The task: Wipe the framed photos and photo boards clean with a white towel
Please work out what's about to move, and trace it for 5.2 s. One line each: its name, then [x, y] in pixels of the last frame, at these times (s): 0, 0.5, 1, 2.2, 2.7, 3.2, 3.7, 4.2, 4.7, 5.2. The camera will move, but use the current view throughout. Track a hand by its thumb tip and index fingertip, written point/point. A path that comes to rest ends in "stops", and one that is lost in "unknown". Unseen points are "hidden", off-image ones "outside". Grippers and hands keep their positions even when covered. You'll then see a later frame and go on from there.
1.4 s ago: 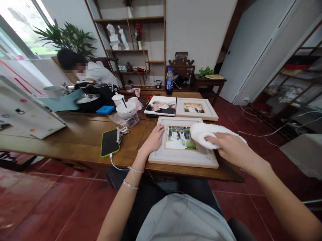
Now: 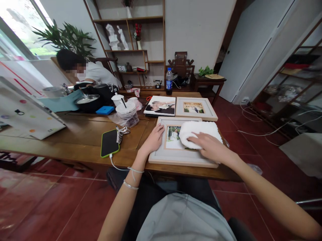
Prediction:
white towel: [199, 134] [194, 125] [187, 144] [183, 136] [184, 124] [179, 142] [173, 116] [198, 119] [182, 124] [194, 123]
right hand: [204, 147]/[187, 139] [194, 136]/[181, 130] [197, 159]/[177, 152] [189, 149]/[172, 145] [183, 135]/[170, 132] [188, 152]/[169, 150] [179, 126]/[165, 120] [201, 129]/[186, 125] [183, 134]/[171, 130] [197, 134]/[184, 130]

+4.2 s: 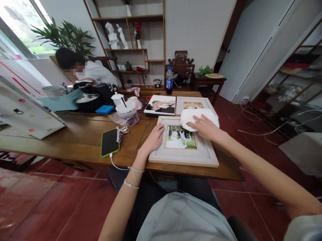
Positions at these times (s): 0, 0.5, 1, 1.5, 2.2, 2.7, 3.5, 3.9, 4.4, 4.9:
white towel: [199, 118] [182, 124] [194, 122] [203, 110] [202, 138] [199, 126] [200, 150] [194, 127] [194, 131] [190, 140]
right hand: [202, 128]/[187, 124] [183, 133]/[172, 129] [198, 133]/[185, 130] [209, 122]/[197, 115] [205, 151]/[190, 145] [202, 139]/[188, 130] [205, 164]/[186, 159] [196, 140]/[182, 132] [195, 142]/[180, 138] [199, 153]/[179, 147]

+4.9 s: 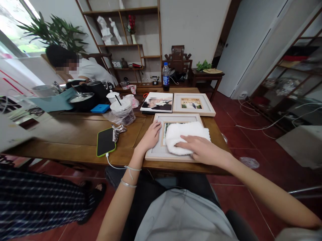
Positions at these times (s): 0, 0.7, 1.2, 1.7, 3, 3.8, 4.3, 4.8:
white towel: [187, 137] [186, 124] [181, 143] [186, 115] [184, 115] [183, 123] [181, 120] [178, 141]
right hand: [196, 150]/[176, 144] [188, 134]/[172, 130] [188, 155]/[168, 151] [190, 127]/[176, 120] [187, 126]/[173, 119] [188, 136]/[172, 129] [183, 130]/[169, 129] [188, 154]/[171, 154]

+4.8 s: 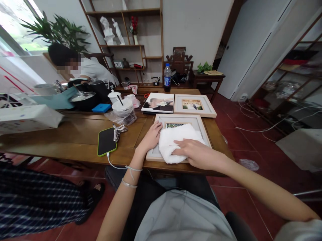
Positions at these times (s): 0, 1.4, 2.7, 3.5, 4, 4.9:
white towel: [180, 141] [177, 135] [198, 117] [199, 119] [192, 130] [203, 138]
right hand: [190, 155]/[172, 155] [190, 145]/[171, 145] [196, 126]/[186, 123] [203, 127]/[193, 129] [191, 141]/[180, 139] [204, 151]/[190, 149]

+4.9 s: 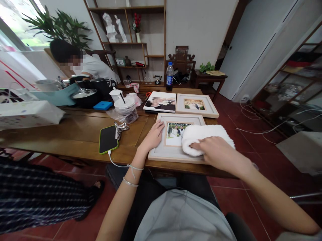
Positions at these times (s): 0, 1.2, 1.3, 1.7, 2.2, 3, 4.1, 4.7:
white towel: [206, 139] [210, 99] [205, 107] [193, 116] [198, 145] [194, 116] [191, 120] [183, 141]
right hand: [207, 151]/[192, 149] [223, 116]/[210, 108] [210, 121]/[196, 116] [197, 126]/[183, 122] [206, 156]/[186, 156] [195, 127]/[183, 122] [193, 132]/[179, 127] [195, 154]/[174, 152]

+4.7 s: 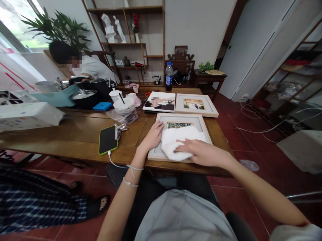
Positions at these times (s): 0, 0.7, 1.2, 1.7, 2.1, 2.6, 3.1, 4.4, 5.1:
white towel: [182, 141] [185, 127] [182, 141] [183, 118] [181, 134] [184, 144] [197, 107] [194, 122] [192, 145]
right hand: [195, 154]/[174, 152] [190, 140]/[174, 136] [194, 155]/[174, 153] [186, 130]/[173, 125] [184, 146]/[169, 146] [203, 153]/[183, 157] [204, 121]/[191, 115] [200, 133]/[184, 128] [206, 159]/[184, 158]

